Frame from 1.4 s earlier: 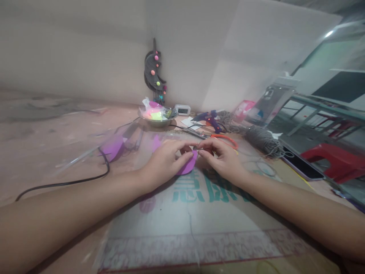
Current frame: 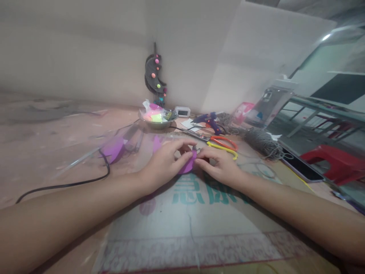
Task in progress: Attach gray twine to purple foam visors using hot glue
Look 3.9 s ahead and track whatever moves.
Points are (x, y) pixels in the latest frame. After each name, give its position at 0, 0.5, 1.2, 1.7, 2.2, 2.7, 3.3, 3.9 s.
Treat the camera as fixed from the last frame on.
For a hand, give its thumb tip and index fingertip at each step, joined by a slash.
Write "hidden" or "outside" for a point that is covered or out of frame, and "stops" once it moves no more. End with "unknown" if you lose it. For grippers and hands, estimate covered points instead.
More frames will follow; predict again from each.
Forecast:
purple foam crescent visor: (186, 165) (186, 166) (187, 180) (189, 179) (189, 182) stops
left hand: (192, 154)/(197, 145) (191, 151)/(197, 145) (191, 150)/(193, 150) (185, 145)/(190, 144) (190, 149)/(195, 147) stops
right hand: (195, 160)/(195, 165) (196, 159)/(199, 166) (200, 154)/(203, 162) stops

